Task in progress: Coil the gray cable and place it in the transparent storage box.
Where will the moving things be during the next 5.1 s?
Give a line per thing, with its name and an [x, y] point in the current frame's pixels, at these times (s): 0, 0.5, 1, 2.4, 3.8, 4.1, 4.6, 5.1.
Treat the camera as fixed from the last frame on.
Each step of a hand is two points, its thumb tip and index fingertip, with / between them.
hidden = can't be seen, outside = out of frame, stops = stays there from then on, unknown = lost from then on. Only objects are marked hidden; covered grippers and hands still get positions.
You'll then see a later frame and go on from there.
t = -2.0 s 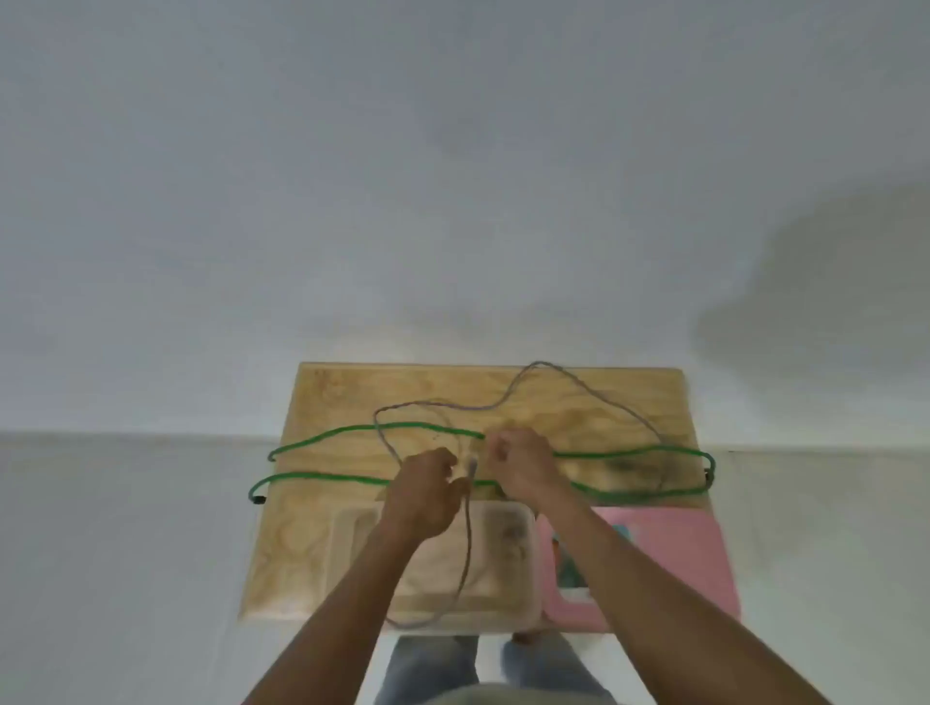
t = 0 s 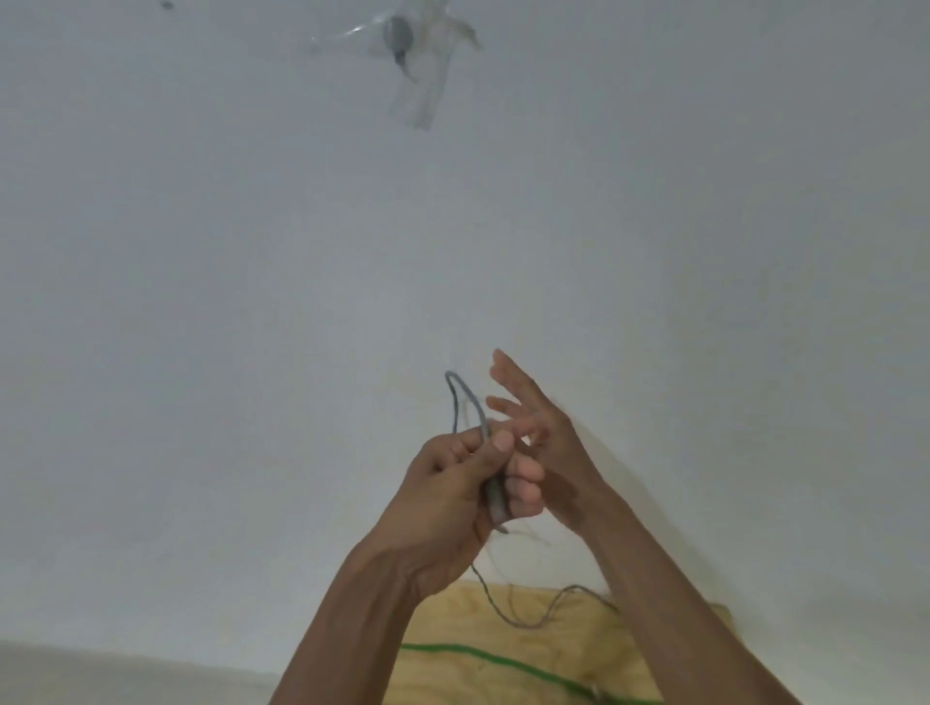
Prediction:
gray cable: [472, 407] [414, 416] [558, 536] [469, 422] [487, 491] [517, 463] [454, 427] [488, 489]
left hand: [506, 433]/[541, 432] [442, 418]/[456, 393] [462, 453]/[496, 520] [475, 375]/[503, 392] [498, 416]/[534, 503] [529, 416]/[568, 461] [474, 400]/[487, 421] [502, 435]/[541, 494]
right hand: [484, 428]/[486, 363] [434, 491]/[423, 513] [469, 474]/[474, 457] [453, 488]/[443, 503] [487, 430]/[507, 423] [494, 424]/[499, 473] [477, 508]/[475, 520] [507, 434]/[509, 450]

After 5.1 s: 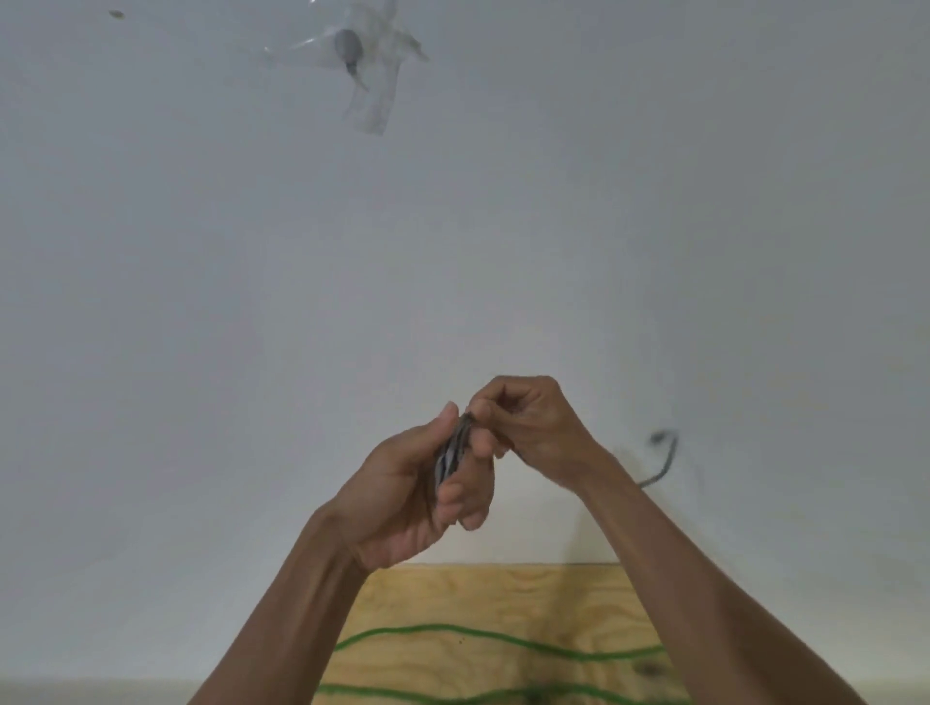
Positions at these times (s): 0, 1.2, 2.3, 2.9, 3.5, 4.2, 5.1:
gray cable: [452, 455] [430, 432] [446, 467] [463, 488] [452, 478] [426, 486] [444, 474]
left hand: [462, 405]/[497, 453] [413, 369]/[478, 400] [433, 387]/[470, 491] [413, 401]/[445, 472] [394, 393]/[405, 458] [387, 389]/[408, 467] [400, 384]/[400, 459]
right hand: [467, 407]/[470, 422] [435, 488]/[434, 493] [448, 415]/[458, 436] [439, 418]/[447, 436] [444, 445]/[430, 439] [424, 482]/[409, 450] [444, 467]/[437, 459]

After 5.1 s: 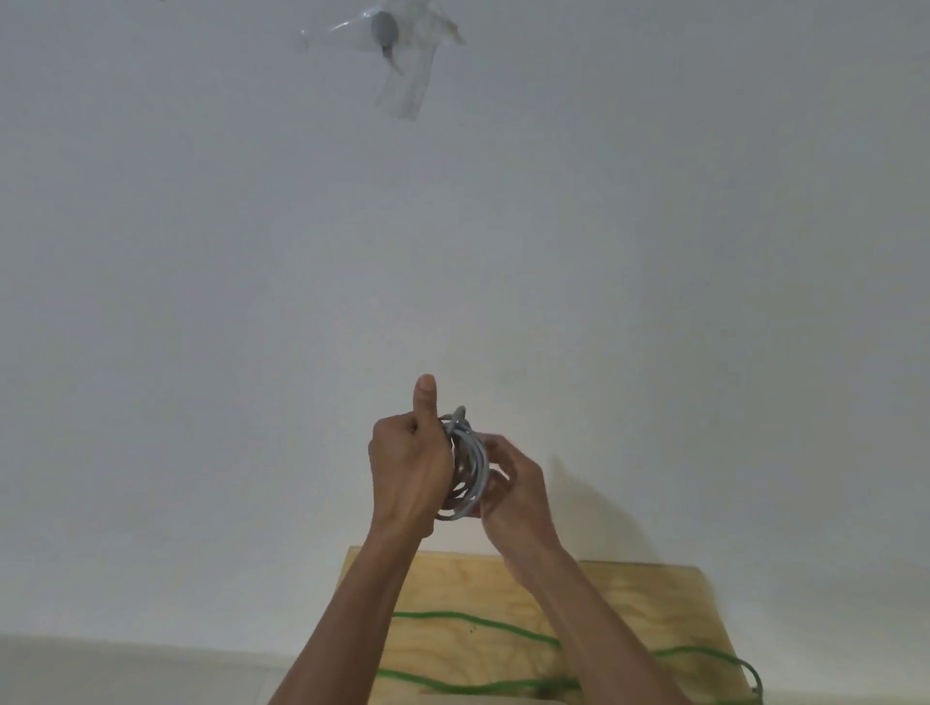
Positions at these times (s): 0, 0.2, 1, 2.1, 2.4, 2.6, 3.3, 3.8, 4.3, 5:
gray cable: [465, 465] [468, 469] [450, 485] [444, 494] [450, 497] [449, 506] [436, 510] [417, 504] [446, 550] [459, 655]
left hand: [425, 373]/[422, 448] [421, 378]/[424, 453] [402, 405]/[424, 476] [399, 419]/[404, 487] [411, 416]/[425, 481] [420, 428]/[424, 501] [410, 428]/[402, 499] [375, 424]/[374, 498] [409, 463]/[406, 535] [413, 570]/[442, 637]
right hand: [464, 459]/[458, 450] [457, 473]/[435, 458] [448, 468]/[439, 441] [430, 507]/[419, 464] [440, 497]/[435, 457] [445, 489]/[440, 462] [427, 513]/[436, 468] [442, 493]/[442, 489] [499, 544]/[468, 519] [491, 642]/[492, 628]

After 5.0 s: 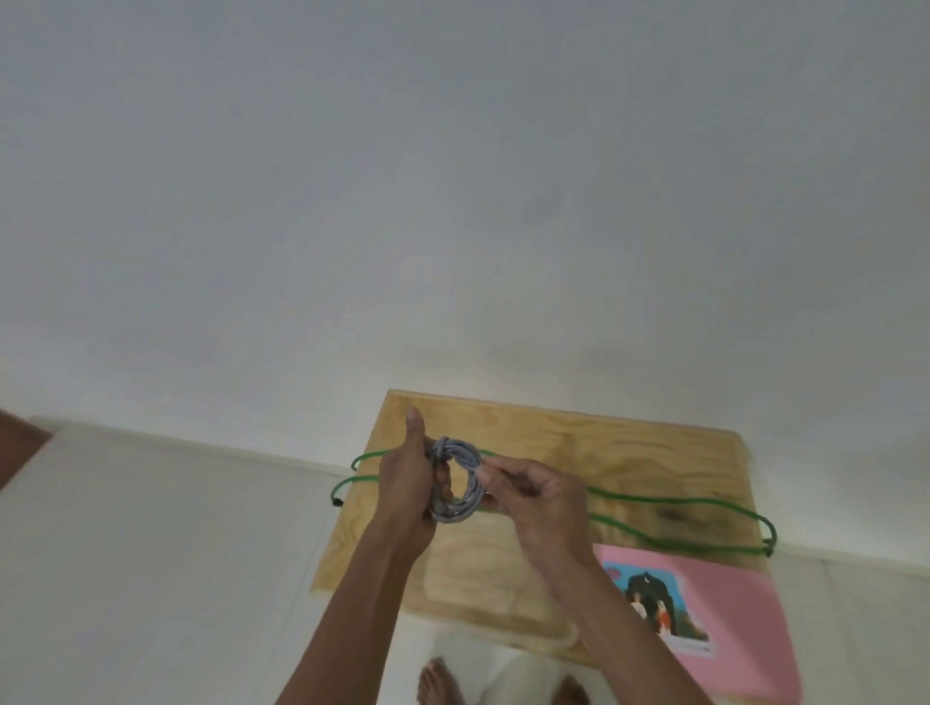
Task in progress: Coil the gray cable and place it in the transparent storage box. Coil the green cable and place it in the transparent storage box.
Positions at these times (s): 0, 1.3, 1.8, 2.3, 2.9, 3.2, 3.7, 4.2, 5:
gray cable: [455, 480] [437, 559] [426, 545] [430, 551] stops
green cable: [596, 491] [596, 491] [596, 491] [596, 491] [596, 491] [540, 491] [530, 476] [496, 309] [583, 253]
left hand: [413, 405]/[437, 463] [403, 532]/[403, 503] [406, 545]/[404, 507] [393, 526]/[393, 497] [423, 457]/[425, 444] [416, 452]/[422, 437] [407, 416]/[407, 417] [340, 335]/[347, 340] [476, 287]/[499, 310]
right hand: [481, 472]/[483, 461] [455, 564]/[451, 565] [435, 540]/[438, 537] [451, 551]/[458, 531] [519, 478]/[512, 471] [537, 471]/[538, 461] [523, 451]/[526, 450] [473, 335]/[479, 335] [497, 336]/[495, 329]

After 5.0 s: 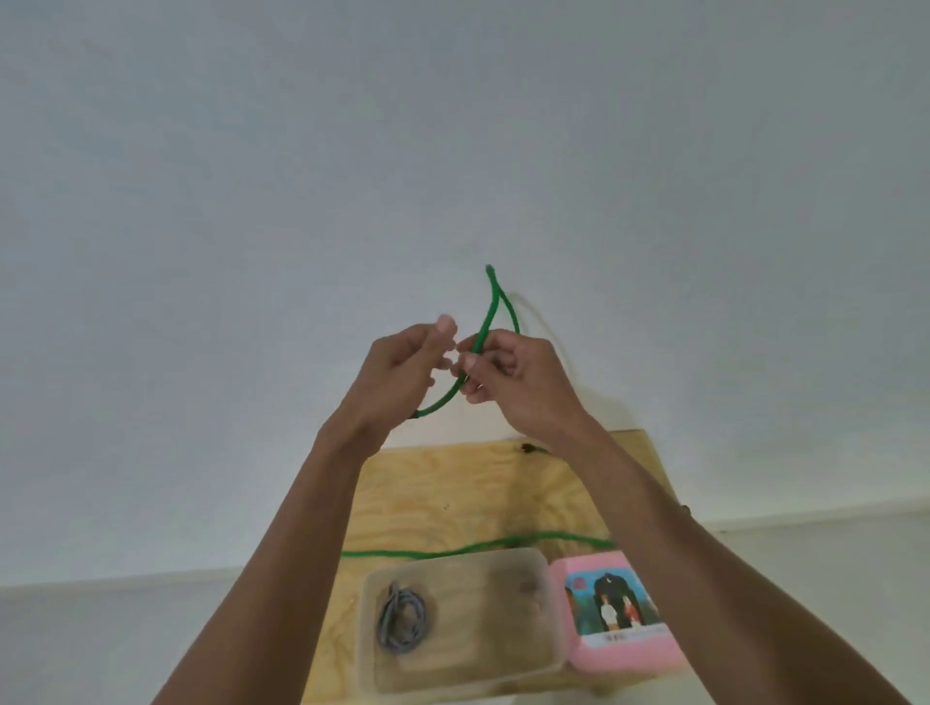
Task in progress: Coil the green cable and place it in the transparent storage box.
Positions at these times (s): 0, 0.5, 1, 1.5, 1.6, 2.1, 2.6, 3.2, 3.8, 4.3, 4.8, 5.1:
green cable: [498, 291] [534, 263] [526, 400] [460, 323] [474, 312] [522, 272] [497, 256] [525, 217] [512, 297] [514, 226] [529, 293] [516, 279]
left hand: [445, 314]/[462, 336] [498, 341]/[516, 367] [485, 267]/[510, 266] [442, 241]/[458, 246] [457, 263]/[469, 284] [526, 199]/[548, 230] [483, 199]/[496, 236] [541, 147]/[572, 186] [513, 223]/[538, 310] [516, 144]/[551, 188] [530, 209]/[552, 299] [504, 186]/[532, 287]
right hand: [463, 360]/[458, 355] [480, 293]/[479, 311] [455, 305]/[438, 305] [468, 338]/[458, 332] [483, 309]/[469, 300] [503, 250]/[495, 257] [522, 262]/[502, 239] [520, 264]/[517, 281] [528, 257]/[535, 233] [505, 300]/[489, 309] [531, 255]/[543, 241] [510, 249]/[518, 239]

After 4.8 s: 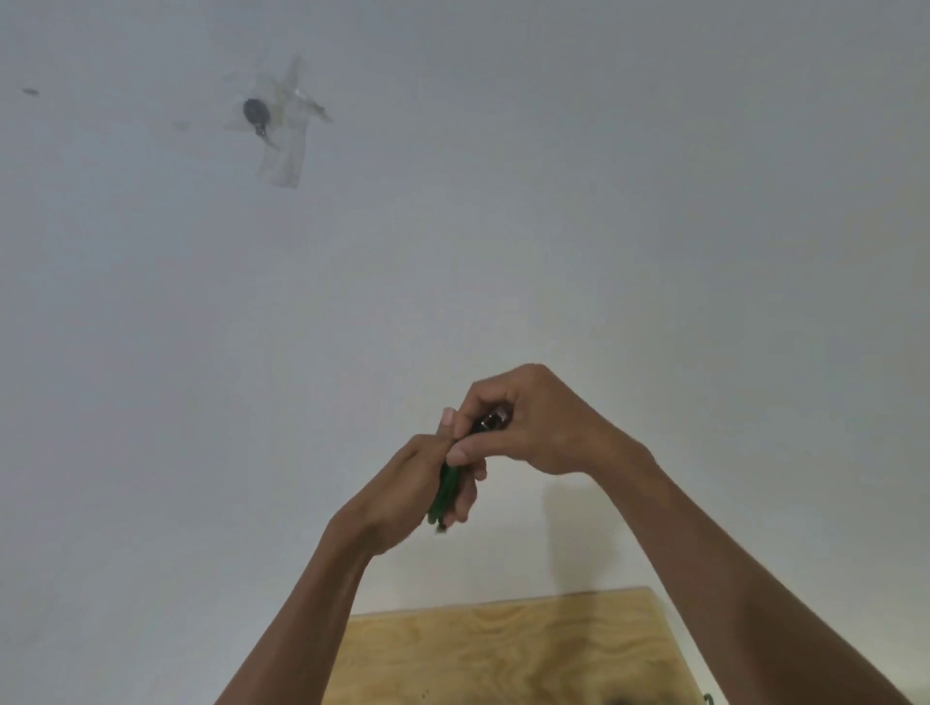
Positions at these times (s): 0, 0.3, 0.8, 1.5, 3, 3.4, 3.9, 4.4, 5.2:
green cable: [446, 487] [434, 475] [455, 450] [418, 442] [438, 491] [420, 529] [407, 568] [385, 644] outside
left hand: [453, 406]/[480, 482] [428, 389]/[455, 477] [413, 371]/[451, 455] [383, 378]/[425, 417] [416, 453]/[427, 460] [416, 493]/[414, 500] [383, 515]/[393, 546] [362, 586]/[389, 604] outside
right hand: [449, 450]/[461, 436] [433, 444]/[445, 431] [432, 405]/[449, 404] [419, 432]/[423, 428] [439, 464]/[450, 464] [418, 498]/[419, 474] [411, 539]/[412, 513] [395, 614]/[401, 583] outside

